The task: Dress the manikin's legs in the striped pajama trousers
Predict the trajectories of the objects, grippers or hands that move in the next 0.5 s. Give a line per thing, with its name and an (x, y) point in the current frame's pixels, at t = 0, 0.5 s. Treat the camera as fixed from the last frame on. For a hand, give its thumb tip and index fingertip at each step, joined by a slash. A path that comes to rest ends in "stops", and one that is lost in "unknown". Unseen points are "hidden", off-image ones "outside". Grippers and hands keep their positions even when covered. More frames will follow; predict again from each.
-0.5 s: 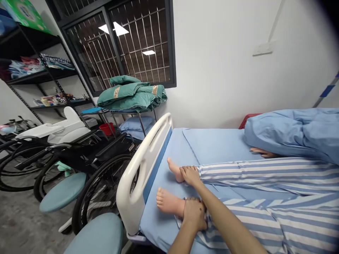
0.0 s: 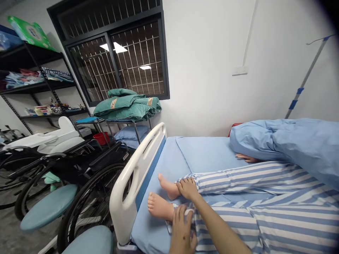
striped pajama trousers: (260, 201) (244, 197)
manikin's left leg: (230, 226) (223, 218)

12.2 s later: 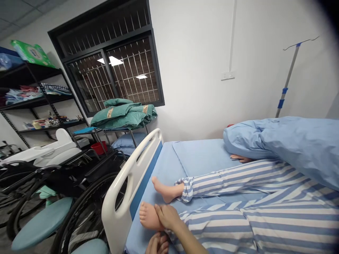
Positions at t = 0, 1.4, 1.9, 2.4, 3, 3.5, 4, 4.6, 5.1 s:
striped pajama trousers: (254, 201) hidden (256, 209) (252, 207) (258, 212) (253, 207) (250, 206) (254, 210) (254, 206)
manikin's left leg: (222, 229) (211, 227) (212, 227) (212, 227) (213, 230) (214, 227) (213, 227) (212, 227) (215, 227)
left hand: (159, 233)/(158, 233) (174, 233)/(164, 224) (169, 224)/(170, 223) (168, 213)/(176, 219) (168, 217)/(173, 222) (169, 212)/(173, 209) (168, 220)/(171, 215) (170, 223)/(171, 216) (167, 222)/(172, 218)

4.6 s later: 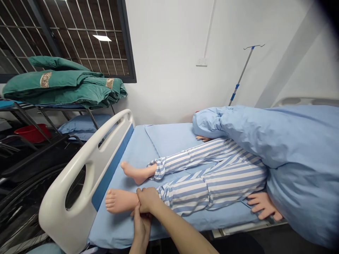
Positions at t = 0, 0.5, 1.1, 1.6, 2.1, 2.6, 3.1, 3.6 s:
left hand: (142, 204)/(144, 196) (138, 204)/(144, 199) (141, 201)/(144, 195) (139, 202)/(145, 195) (141, 200)/(148, 197) (140, 196)/(146, 191) (142, 191)/(149, 194) (141, 195)/(150, 200)
right hand: (137, 210)/(139, 195) (138, 210)/(139, 197) (139, 208)/(139, 197) (139, 193)/(141, 196) unknown

